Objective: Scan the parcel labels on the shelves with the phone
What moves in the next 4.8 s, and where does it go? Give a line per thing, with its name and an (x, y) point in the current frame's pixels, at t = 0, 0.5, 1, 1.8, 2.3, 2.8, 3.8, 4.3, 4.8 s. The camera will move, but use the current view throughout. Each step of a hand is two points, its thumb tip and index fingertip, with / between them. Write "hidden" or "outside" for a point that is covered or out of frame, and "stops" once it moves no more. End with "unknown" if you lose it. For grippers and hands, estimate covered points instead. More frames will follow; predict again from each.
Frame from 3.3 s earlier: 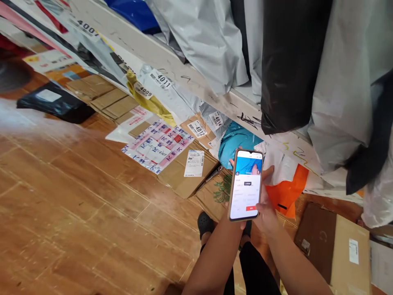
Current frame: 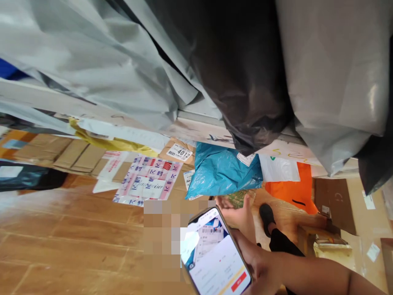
smartphone: (215, 254) (233, 228) (250, 205) (263, 189) (262, 188) (263, 188) (258, 191) (241, 236) (265, 222)
teal plastic mailer: hidden hidden (200, 162) (205, 162) (204, 163) (204, 162) (210, 168) stops
pale pink plastic mailer: (279, 168) (259, 160) (236, 152) (228, 151) (227, 151) (228, 151) (226, 152) (226, 152) (219, 148)
orange plastic mailer: (295, 190) (295, 190) (295, 190) (295, 190) (295, 190) (295, 190) (295, 190) (290, 180) (273, 172)

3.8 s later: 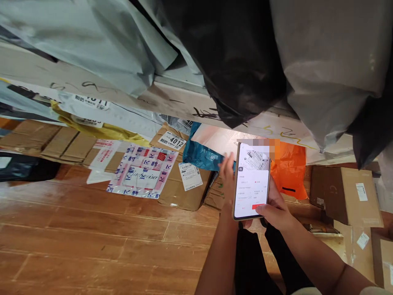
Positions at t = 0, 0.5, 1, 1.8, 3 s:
smartphone: (252, 180) (232, 222) (258, 208) (270, 164) (271, 160)
pale pink plastic mailer: (220, 140) (220, 140) (213, 137) (206, 134) (204, 135)
orange plastic mailer: (289, 170) (282, 166) (267, 159) (248, 151) (245, 152)
right hand: (251, 210)/(254, 170) (253, 276)/(227, 210) (275, 251)/(255, 193) (272, 185)/(274, 153) (260, 183)/(275, 154)

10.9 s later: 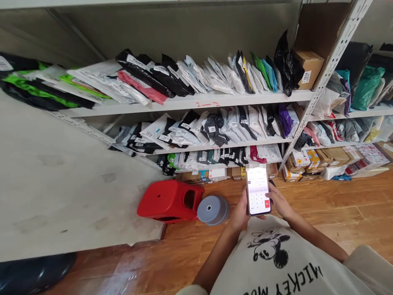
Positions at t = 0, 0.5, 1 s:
left hand: (248, 189)/(258, 181) (252, 190)/(255, 180) (253, 196)/(252, 180)

